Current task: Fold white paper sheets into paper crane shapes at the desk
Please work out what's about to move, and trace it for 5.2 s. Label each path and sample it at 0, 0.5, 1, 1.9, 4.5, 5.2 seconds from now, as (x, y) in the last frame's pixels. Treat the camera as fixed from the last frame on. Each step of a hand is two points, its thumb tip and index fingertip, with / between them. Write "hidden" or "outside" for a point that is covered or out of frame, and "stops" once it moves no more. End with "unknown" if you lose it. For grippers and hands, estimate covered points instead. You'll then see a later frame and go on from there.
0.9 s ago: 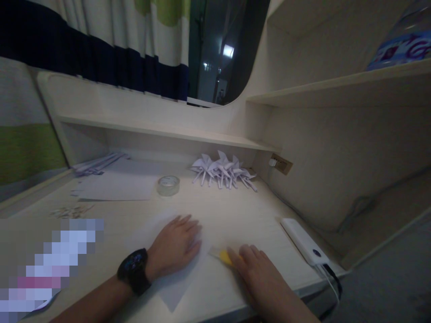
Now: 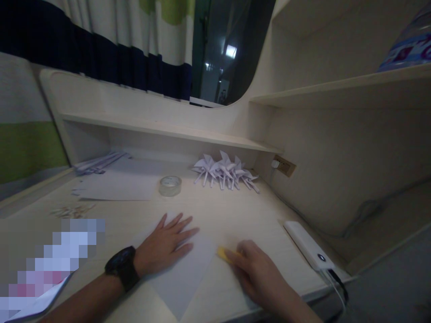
yellow utility knife: (226, 257) (227, 255) (226, 255) (224, 257) (251, 266) (227, 253)
right hand: (241, 267)/(228, 260) (244, 266)/(228, 257) (239, 266)/(228, 259) (235, 273)/(225, 259) (266, 283)/(251, 266) (235, 266)/(225, 257)

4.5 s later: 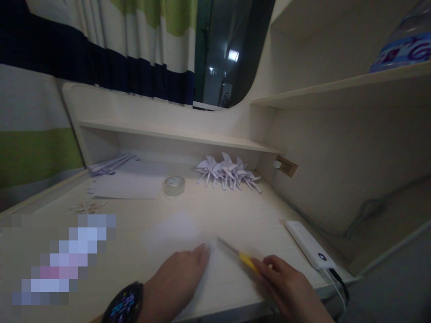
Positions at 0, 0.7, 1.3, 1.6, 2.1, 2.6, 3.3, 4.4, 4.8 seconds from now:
yellow utility knife: (251, 262) (227, 249) hidden hidden hidden (230, 242) (241, 230) (234, 219) (220, 229)
white paper sheet: (180, 249) (189, 254) (189, 260) (189, 261) (189, 261) (186, 266) (196, 256) (191, 258) (187, 269)
left hand: (200, 260)/(211, 252) (203, 258)/(214, 252) (193, 231)/(201, 222) (189, 232)/(198, 223) (187, 232)/(197, 222) (196, 226)/(197, 223) (205, 224)/(200, 233) (209, 218)/(206, 226) (197, 234)/(195, 233)
right hand: (265, 278)/(250, 262) (234, 261)/(225, 252) (231, 252)/(231, 256) (230, 258)/(229, 261) (230, 256)/(228, 259) (234, 254)/(227, 249) (251, 243)/(242, 239) (242, 228)/(238, 218) (225, 233)/(219, 227)

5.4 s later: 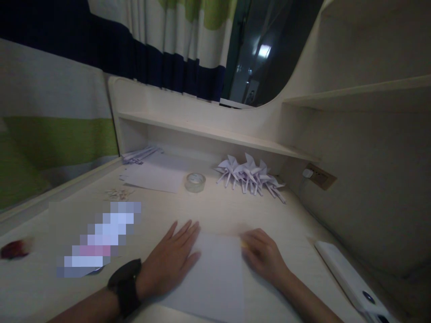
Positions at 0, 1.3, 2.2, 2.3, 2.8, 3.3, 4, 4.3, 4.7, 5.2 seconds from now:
yellow utility knife: (244, 245) (247, 253) (266, 233) (266, 231) (268, 231) (268, 231) (275, 245) (284, 250) (268, 268) (264, 265)
white paper sheet: (204, 272) (204, 275) (202, 273) (200, 274) (198, 273) (199, 278) (218, 224) (219, 223) (217, 217) (218, 236)
left hand: (198, 254)/(203, 229) (198, 256)/(191, 226) (202, 265)/(201, 231) (207, 284)/(211, 240) (205, 255)/(200, 239) (201, 270)/(199, 245) (204, 210)/(195, 219) (202, 213)/(193, 224) (205, 216)/(195, 223) (210, 256)/(210, 253)
right hand: (244, 248)/(238, 239) (245, 257)/(241, 250) (272, 243)/(273, 237) (273, 240)/(271, 235) (276, 241)/(272, 235) (276, 240)/(272, 235) (282, 243)/(277, 244) (289, 252)/(283, 253) (269, 281)/(266, 268) (265, 273)/(261, 263)

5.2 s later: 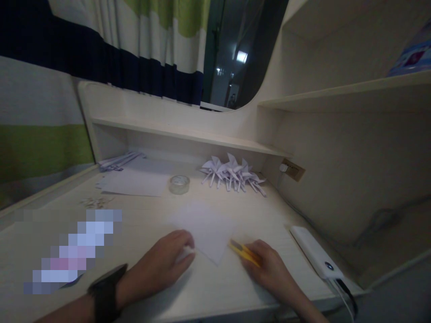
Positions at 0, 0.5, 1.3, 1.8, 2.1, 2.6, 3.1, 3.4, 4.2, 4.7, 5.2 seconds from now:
yellow utility knife: (245, 254) (240, 236) (241, 259) (238, 261) (236, 262) (233, 265) (233, 264) (234, 263) (258, 239) (264, 226) (271, 234)
white paper sheet: (201, 232) (198, 233) (193, 242) (192, 244) (191, 243) (191, 244) hidden hidden (185, 238) (177, 257) (186, 255)
left hand: (193, 251)/(194, 249) (205, 226)/(205, 215) (204, 236)/(210, 223) (210, 247)/(210, 222) (210, 248)/(216, 231) (210, 250)/(216, 232) unknown
right hand: (246, 260)/(243, 252) (246, 243)/(239, 235) (252, 265)/(241, 253) (244, 273)/(236, 254) (238, 270)/(232, 258) (239, 269)/(233, 264) (238, 270)/(232, 264) (238, 268)/(232, 262) (259, 241)/(253, 235) (263, 229)/(262, 225) (233, 227)/(228, 223)

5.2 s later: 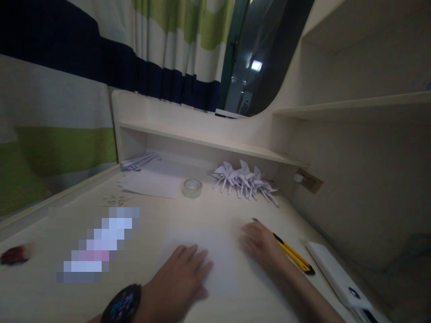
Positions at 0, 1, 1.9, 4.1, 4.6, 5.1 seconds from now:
white paper sheet: (199, 260) (200, 229) (208, 228) (207, 222) (175, 182) (167, 186)
white paper sheet: hidden hidden hidden (212, 240) (208, 230) (214, 227)
left hand: (207, 292)/(214, 268) (198, 245)/(204, 229) (196, 237)/(203, 223) (186, 217)/(197, 209) (159, 179)/(155, 180) unknown
right hand: (246, 236)/(240, 231) (220, 238)/(219, 218) (223, 256)/(216, 227) (237, 218)/(239, 199) (211, 250)/(208, 231) (220, 237)/(218, 227)

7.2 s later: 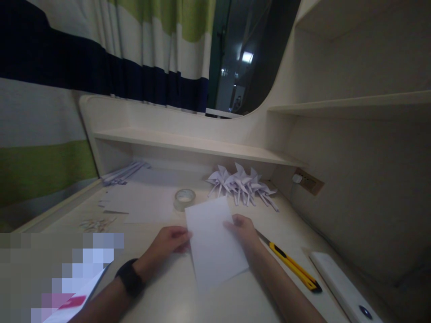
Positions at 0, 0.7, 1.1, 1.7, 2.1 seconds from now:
left hand: (193, 233)/(193, 241) (194, 239)/(190, 250) (192, 241)/(189, 251) (189, 239)/(187, 247) (191, 233)/(190, 242)

